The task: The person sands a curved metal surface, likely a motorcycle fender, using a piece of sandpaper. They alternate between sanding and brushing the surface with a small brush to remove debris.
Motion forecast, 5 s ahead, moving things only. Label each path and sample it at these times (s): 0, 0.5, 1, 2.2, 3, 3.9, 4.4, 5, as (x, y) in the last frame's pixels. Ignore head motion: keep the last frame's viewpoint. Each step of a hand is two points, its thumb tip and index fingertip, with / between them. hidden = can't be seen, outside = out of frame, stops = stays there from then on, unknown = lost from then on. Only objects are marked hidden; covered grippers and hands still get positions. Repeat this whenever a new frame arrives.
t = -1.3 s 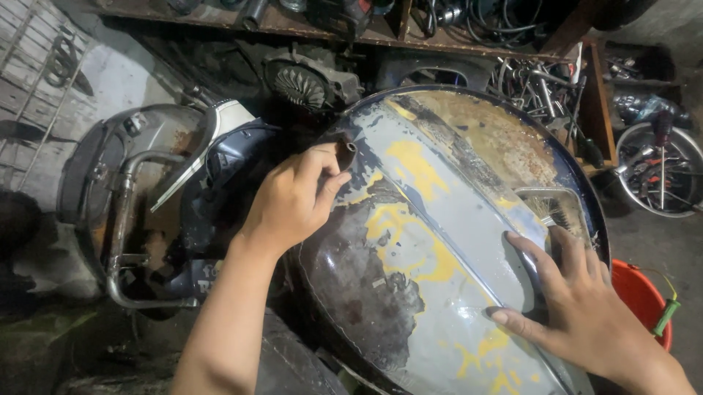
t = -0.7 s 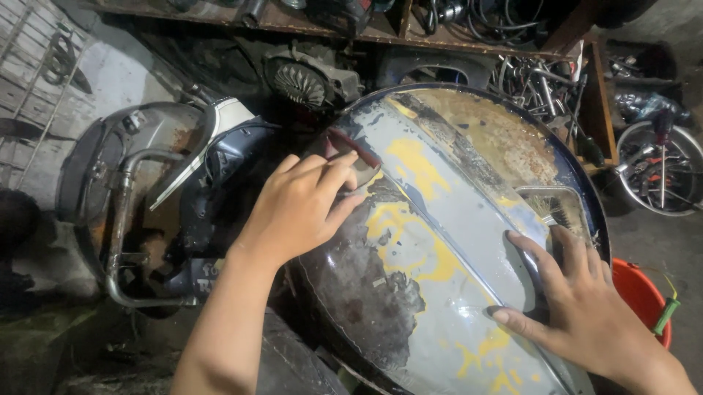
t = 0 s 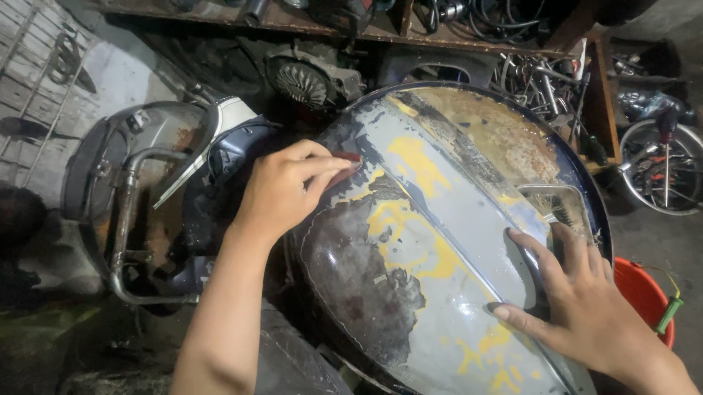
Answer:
folded reddish-brown sandpaper: (348, 159) (349, 159) (347, 161) (374, 155) (354, 168) (348, 169) (350, 162) (350, 169)
left hand: (334, 172)/(347, 162) (348, 175)/(349, 162) (346, 173)/(347, 163) (373, 179)/(364, 177) (361, 182)/(342, 183) stops

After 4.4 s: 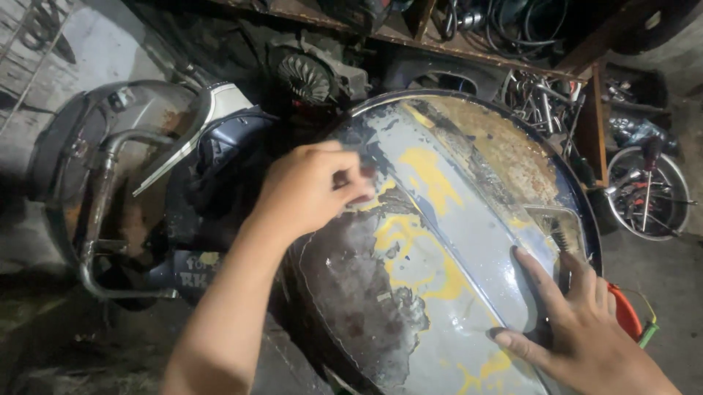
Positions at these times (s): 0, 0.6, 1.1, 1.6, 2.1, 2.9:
folded reddish-brown sandpaper: (364, 174) (363, 182) (371, 170) (363, 172) (354, 163) (349, 166)
left hand: (372, 191)/(351, 190) (374, 192)/(355, 193) (373, 192)/(356, 194) (368, 193)/(351, 198) (370, 189)/(350, 194) (376, 175)/(353, 175)

